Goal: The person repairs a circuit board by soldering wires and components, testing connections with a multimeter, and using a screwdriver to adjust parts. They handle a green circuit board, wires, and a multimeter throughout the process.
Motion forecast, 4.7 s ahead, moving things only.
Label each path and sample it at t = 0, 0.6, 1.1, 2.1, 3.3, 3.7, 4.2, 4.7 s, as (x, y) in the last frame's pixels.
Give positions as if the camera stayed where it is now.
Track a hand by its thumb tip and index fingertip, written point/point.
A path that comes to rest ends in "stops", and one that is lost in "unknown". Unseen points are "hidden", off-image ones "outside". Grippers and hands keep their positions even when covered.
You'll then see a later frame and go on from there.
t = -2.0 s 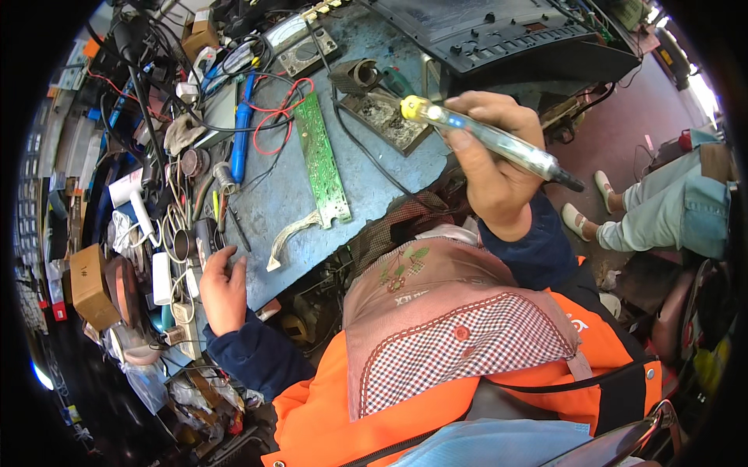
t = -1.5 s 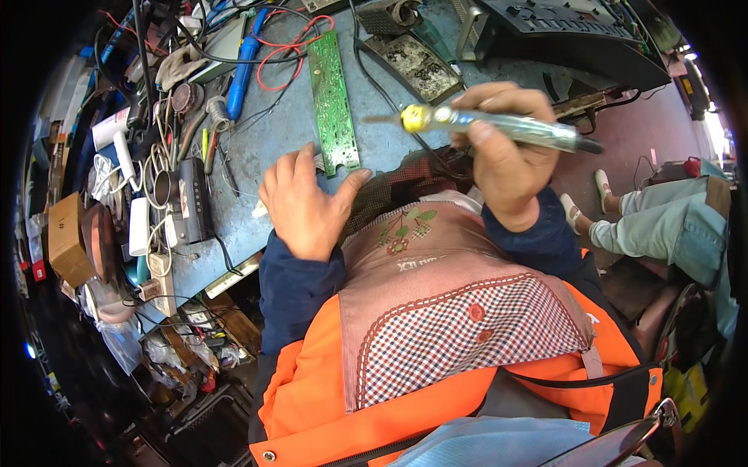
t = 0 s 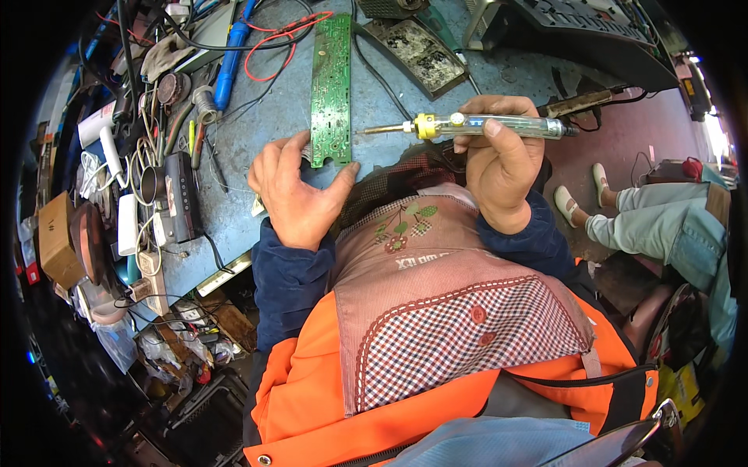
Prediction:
soldering iron with clear handle and yellow collar: (473, 125) (550, 49) (486, 25) (493, 44) stops
long green and orange display circuit board with ribbon cable: (331, 90) (337, 80) (315, 73) (449, 58) (391, 97) (381, 72) (456, 44) (467, 28)
open black induction cooker base with copper coil: hidden hidden hidden hidden outside outside outside (209, 53)
left hand: (348, 170)/(311, 135) (343, 156)/(296, 115) (315, 108)/(289, 84) outside outside outside (133, 29)/(138, 25) (113, 78)/(117, 77)
right hand: (494, 121)/(496, 104) (500, 34)/(528, 23) (449, 29)/(452, 16) (377, 205)/(369, 127) (352, 200)/(367, 111) (351, 198)/(368, 110) (373, 182)/(392, 93) (385, 150)/(399, 70)

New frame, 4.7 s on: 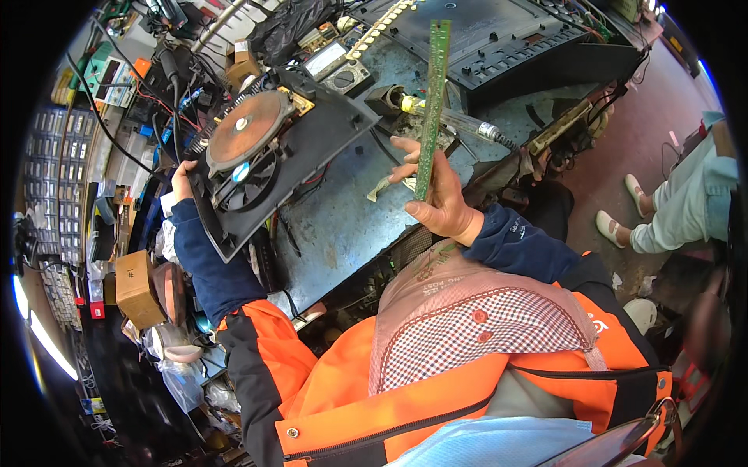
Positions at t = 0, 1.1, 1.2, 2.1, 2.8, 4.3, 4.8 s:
long green and orange display circuit board with ribbon cable: (434, 111) (306, 238) (300, 241) (344, 242) (337, 247) (335, 248) (342, 246)
open black induction cooker base with copper coil: (271, 152) (316, 198) (318, 196) (316, 198) (310, 203) (309, 204) (320, 198)
left hand: (190, 165)/(194, 165) (230, 195)/(213, 181) (239, 215)/(227, 187) (286, 272)/(278, 264) (290, 273)/(285, 266) (289, 270)/(285, 262) (285, 268)/(283, 259)
right hand: (404, 211)/(404, 154) (366, 260)/(346, 219) (357, 252)/(334, 218) (367, 160)/(362, 151) (368, 136)/(366, 131) (372, 137)/(366, 132) (365, 150)/(368, 146)

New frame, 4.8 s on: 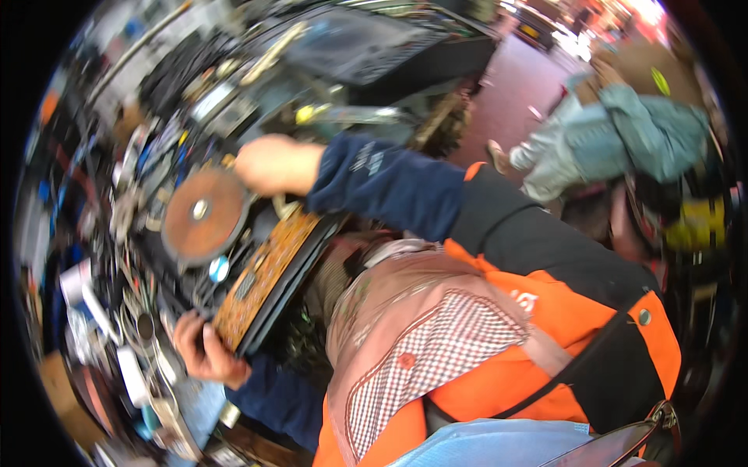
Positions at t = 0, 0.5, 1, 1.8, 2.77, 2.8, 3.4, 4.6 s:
black power cord with plug: hidden (372, 198) (352, 209) (348, 218) (384, 242) (380, 244) (372, 232) (348, 250)
left hand: (206, 330)/(200, 321) (179, 334)/(167, 322) (313, 298)/(292, 268) (385, 225)/(397, 233) (394, 258)/(372, 265) (395, 257)/(372, 266) (384, 255)/(364, 265) (345, 255)/(346, 253)
right hand: (259, 184)/(261, 180) (383, 230)/(393, 213) (383, 226)/(382, 222) (392, 221)/(386, 218) (451, 191)/(441, 189) (450, 195)/(440, 191) (461, 149)/(451, 145) (461, 147)/(457, 146)

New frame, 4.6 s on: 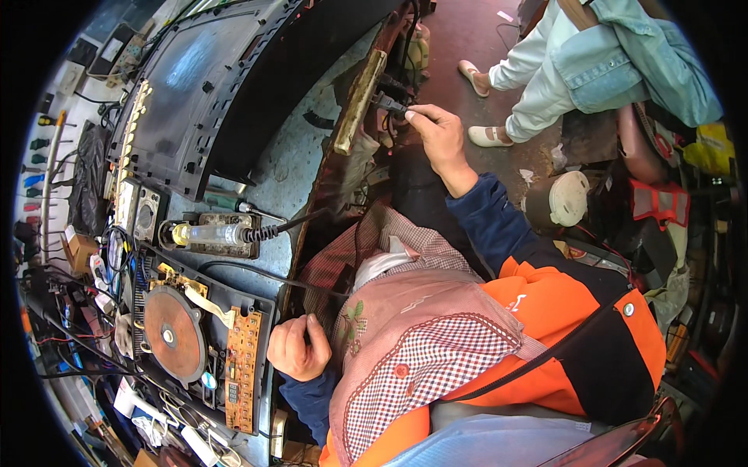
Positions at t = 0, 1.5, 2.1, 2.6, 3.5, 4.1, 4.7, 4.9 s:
black power cord with plug: (316, 290) (228, 270) (228, 270) hidden hidden hidden hidden hidden
left hand: (306, 316)/(305, 317) (244, 442)/(238, 428) (246, 438)/(238, 427) (249, 426)/(232, 422) (250, 414)/(234, 420) stops
right hand: (410, 114)/(406, 112) (258, 305)/(256, 291) stops

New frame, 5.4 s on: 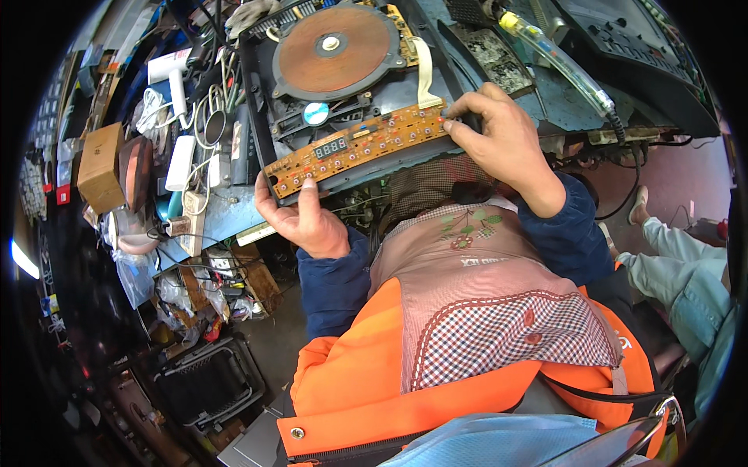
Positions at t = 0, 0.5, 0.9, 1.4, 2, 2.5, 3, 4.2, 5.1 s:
black power cord with plug: hidden hidden hidden hidden hidden hidden (496, 148) (474, 106) (474, 106)
left hand: (305, 180)/(263, 171) (305, 178)/(266, 171) (305, 182)/(266, 170) (306, 181)/(265, 170) (286, 186)/(260, 173) (279, 185)/(253, 180) (258, 205)/(253, 184) (336, 150)/(339, 130) (426, 158)/(420, 100)
right hand: (453, 125)/(457, 117) (454, 127)/(457, 117) (451, 125)/(457, 116) (449, 125)/(457, 117) (487, 156)/(492, 141) (636, 175)/(641, 174) (637, 165)/(637, 159) (513, 197)/(513, 182) (413, 50)/(414, 50)

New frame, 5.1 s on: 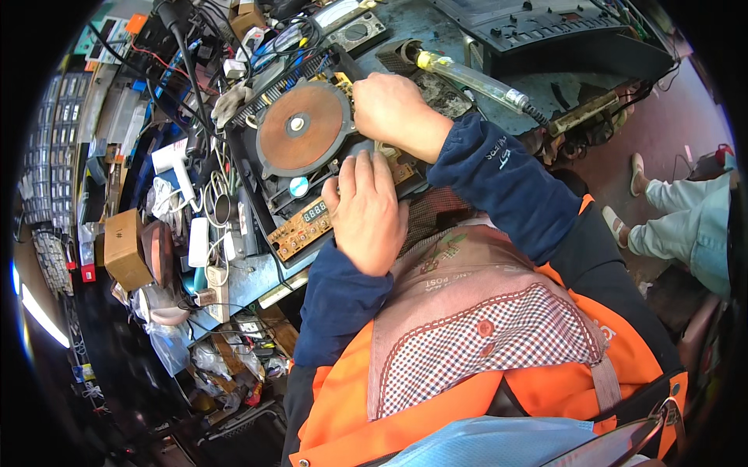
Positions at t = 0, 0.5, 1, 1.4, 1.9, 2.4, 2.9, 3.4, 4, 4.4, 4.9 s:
long green and orange display circuit board with ribbon cable: (334, 210) (340, 206) (342, 206) (342, 205) (361, 206) (467, 167) (524, 195) (522, 205) (516, 199) (512, 189) (508, 179)
left hand: (399, 203)/(378, 155) (420, 191)/(377, 146) (416, 190)/(379, 146) (421, 194)/(378, 141) (311, 250)/(302, 235) (403, 211)/(395, 210) (467, 220)/(468, 219) (479, 232)/(489, 219) (488, 234)/(492, 221) (484, 224)/(489, 210) (480, 216)/(485, 200)
right hand: (367, 110)/(369, 110) (367, 104)/(368, 101) (365, 105)/(365, 100) (364, 95)/(363, 87) (437, 165)/(456, 138) (572, 249)/(612, 201) (527, 246)/(522, 226) (533, 241)/(532, 226) (509, 256)/(507, 232) (505, 247)/(504, 221) (504, 238)/(499, 225)

